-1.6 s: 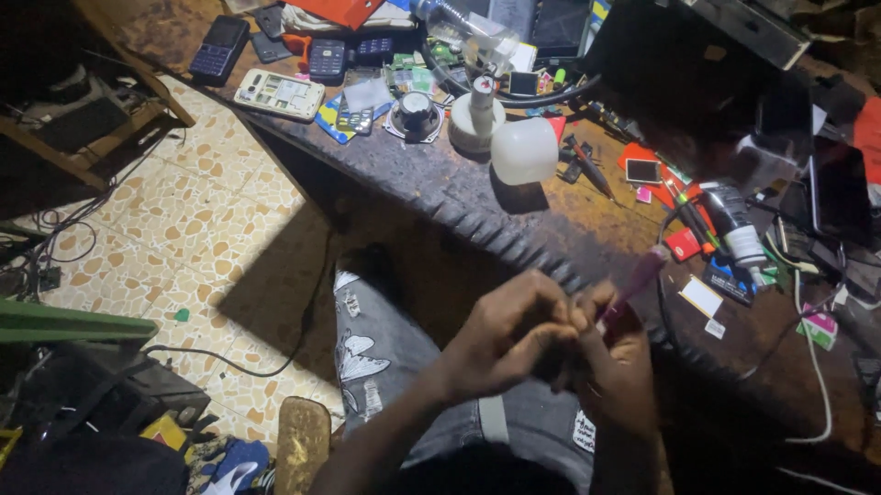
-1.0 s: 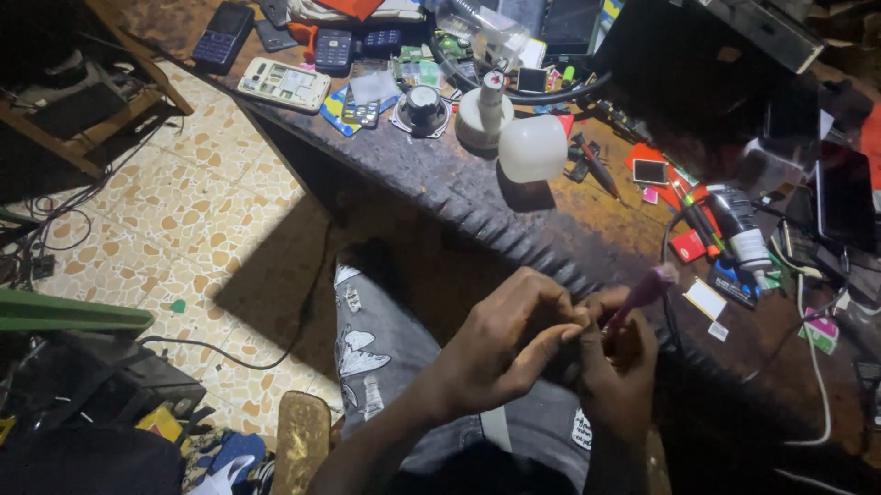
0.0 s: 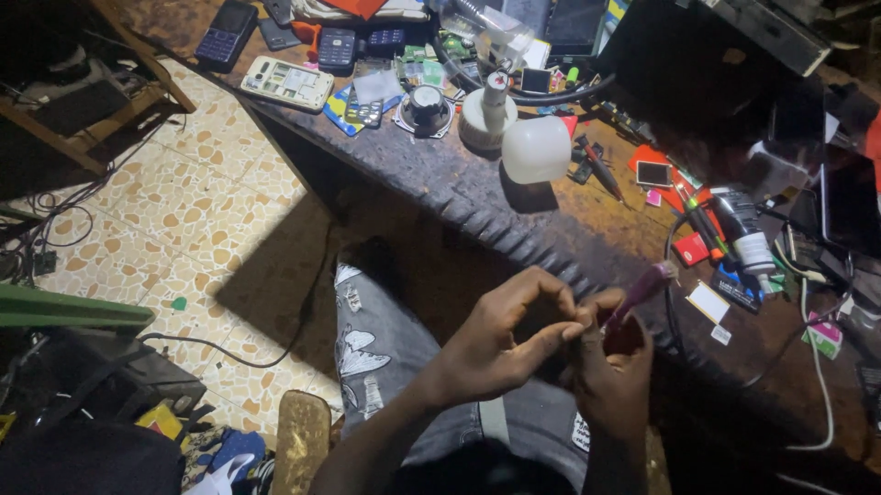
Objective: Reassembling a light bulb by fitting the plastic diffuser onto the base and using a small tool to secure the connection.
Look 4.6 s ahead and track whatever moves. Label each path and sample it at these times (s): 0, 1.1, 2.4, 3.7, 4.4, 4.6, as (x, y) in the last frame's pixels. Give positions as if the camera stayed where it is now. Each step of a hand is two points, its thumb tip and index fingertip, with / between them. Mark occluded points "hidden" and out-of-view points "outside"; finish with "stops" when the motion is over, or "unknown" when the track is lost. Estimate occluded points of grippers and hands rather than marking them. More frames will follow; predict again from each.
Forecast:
white plastic bulb diffuser: (537, 150) (537, 150) (551, 167) (550, 172) (538, 167) (542, 171)
pink toothbrush: (622, 311) (630, 320) (587, 272) (571, 203) (569, 234) (573, 201)
left hand: (579, 326)/(571, 313) (564, 292)/(575, 305) (565, 211)/(564, 144) (558, 211)/(553, 138) (550, 196)/(539, 136) (550, 192)/(544, 139)
right hand: (580, 310)/(584, 326) (584, 310)/(581, 300) (593, 278)/(579, 262) (576, 216)/(562, 238) (572, 258)/(562, 278) (575, 212)/(564, 237)

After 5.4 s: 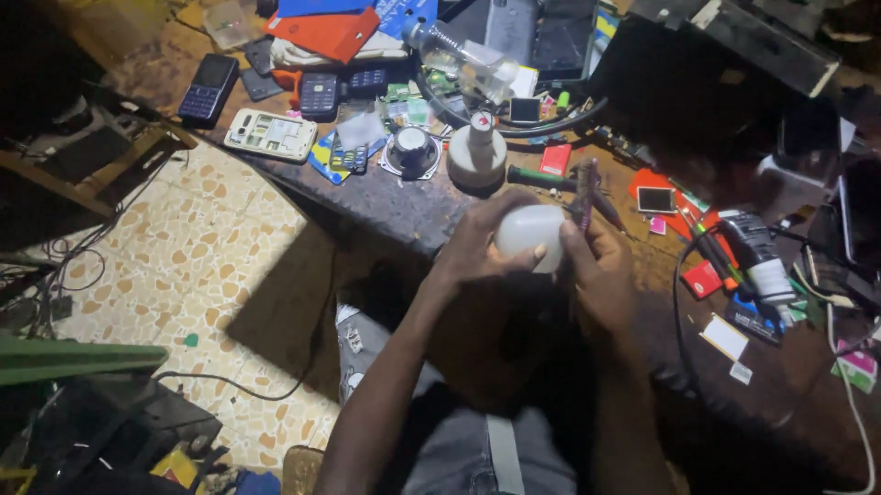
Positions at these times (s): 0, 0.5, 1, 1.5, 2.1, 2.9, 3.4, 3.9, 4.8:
white plastic bulb diffuser: (531, 238) (532, 237) (534, 240) (529, 238) (527, 228) (528, 227) (530, 229) (527, 224) (537, 217)
pink toothbrush: (582, 231) (586, 233) (586, 240) (583, 252) (580, 253) (578, 248) (593, 242) (607, 248) (587, 221)
left hand: (544, 254)/(539, 200) (542, 254)/(539, 200) (544, 260)/(541, 201) (543, 261)/(536, 196) (540, 241)/(533, 196) (539, 237)/(531, 194) (542, 241)/(533, 196) (539, 233)/(528, 189) (549, 233)/(540, 184)
right hand: (565, 224)/(553, 227) (560, 236)/(555, 233) (563, 247)/(563, 234) (558, 243)/(556, 241) (558, 244)/(557, 237) (563, 234)/(554, 231) (558, 237)/(558, 245) (578, 237)/(578, 266) (843, 216)/outside

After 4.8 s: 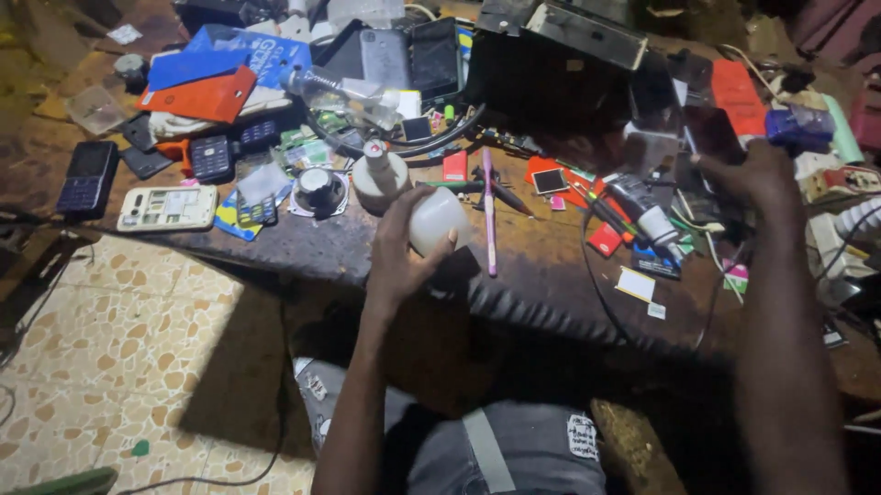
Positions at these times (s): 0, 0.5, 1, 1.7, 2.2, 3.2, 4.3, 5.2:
white plastic bulb diffuser: (439, 223) (440, 226) (440, 224) (452, 217) stops
large black smartphone: (714, 146) (768, 138) (761, 139) (727, 151) (750, 142) (748, 167) (720, 177) (790, 133)
right hand: (693, 159)/(740, 160) (765, 135)/(747, 138) (807, 137)/(723, 122) (782, 141)/(708, 131) (749, 167)/(718, 136) (798, 150)/(749, 126) (753, 153)/(717, 146) (790, 153)/(751, 132)

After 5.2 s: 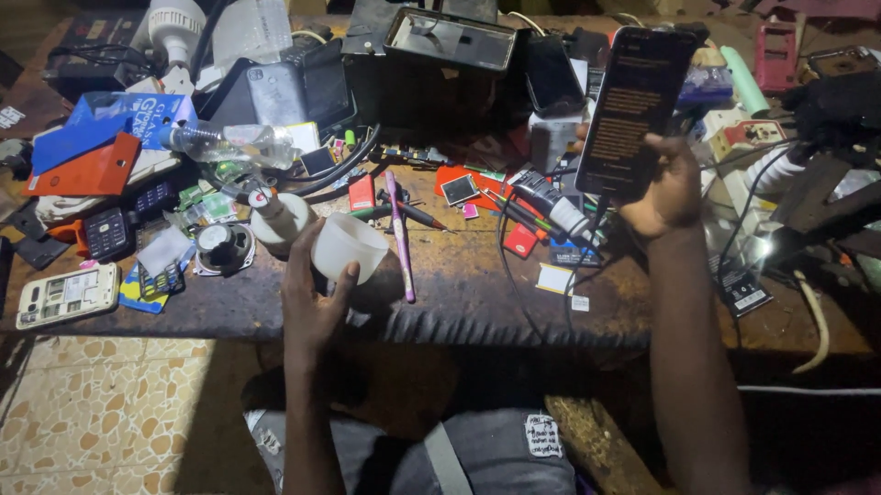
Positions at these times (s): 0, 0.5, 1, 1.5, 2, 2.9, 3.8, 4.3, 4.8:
right hand: (655, 128)/(615, 112) (636, 159)/(607, 120) (633, 162)/(605, 120) (639, 146)/(605, 116) (649, 136)/(613, 113) (676, 117)/(626, 117) (699, 106)/(632, 121) (697, 104)/(632, 117) (698, 110)/(629, 104)

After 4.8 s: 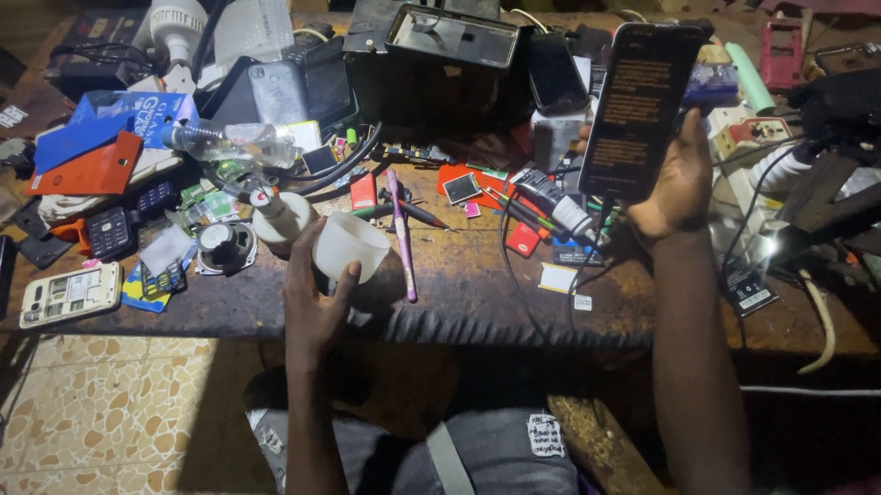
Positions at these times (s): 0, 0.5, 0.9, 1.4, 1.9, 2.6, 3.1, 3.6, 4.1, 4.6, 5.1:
white plastic bulb diffuser: (350, 247) (350, 248) (352, 248) (350, 248) (352, 248) (351, 247) (348, 255) (343, 265) (345, 262) (349, 265) (345, 270)
large black smartphone: (639, 111) (647, 117) (632, 119) (614, 116) (608, 120) (597, 129) (629, 136) (621, 126) (564, 165) stops
left hand: (360, 262)/(323, 218) (351, 263)/(323, 222) (359, 261)/(324, 217) (359, 262)/(323, 219) (360, 261)/(324, 220) (360, 260)/(324, 219) (361, 269)/(336, 218) (361, 280)/(333, 227) (361, 279)/(335, 223) (372, 291)/(336, 229) (366, 289)/(336, 234)
right hand: (703, 107)/(633, 102) (701, 112)/(621, 96) (664, 126)/(630, 106) (638, 137)/(613, 117) (622, 146)/(600, 131) (629, 140)/(611, 121) (642, 140)/(639, 130) (641, 108)/(652, 114) (536, 156)/(537, 141) (383, 251)/(381, 262) (381, 268)/(374, 271)

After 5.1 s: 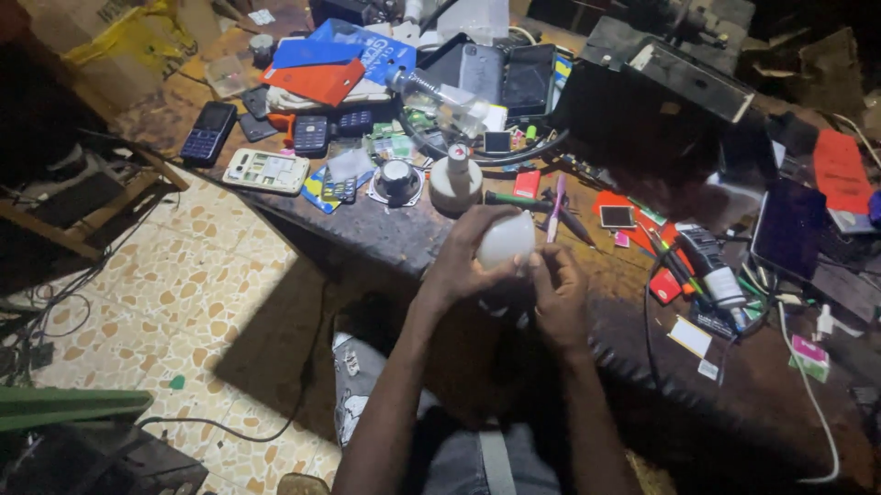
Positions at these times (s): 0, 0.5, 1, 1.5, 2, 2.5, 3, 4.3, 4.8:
white plastic bulb diffuser: (507, 243) (505, 243) (502, 242) (501, 241) (493, 233) (513, 253) (530, 255) (531, 272) (530, 273)
left hand: (525, 267)/(518, 209) (524, 271)/(517, 214) (517, 248)/(510, 202) (516, 248)/(509, 204) (499, 231)/(492, 197) (509, 256)/(496, 227) (495, 268)/(501, 246) (506, 274)/(511, 282) (499, 281)/(514, 283)
right hand: (535, 256)/(527, 255) (532, 251)/(523, 258) (535, 250)/(523, 259) (522, 245)/(510, 240) (543, 222)/(533, 248) (496, 283)/(558, 219) (513, 282)/(558, 234) (554, 287)/(528, 255) (551, 289)/(529, 257)

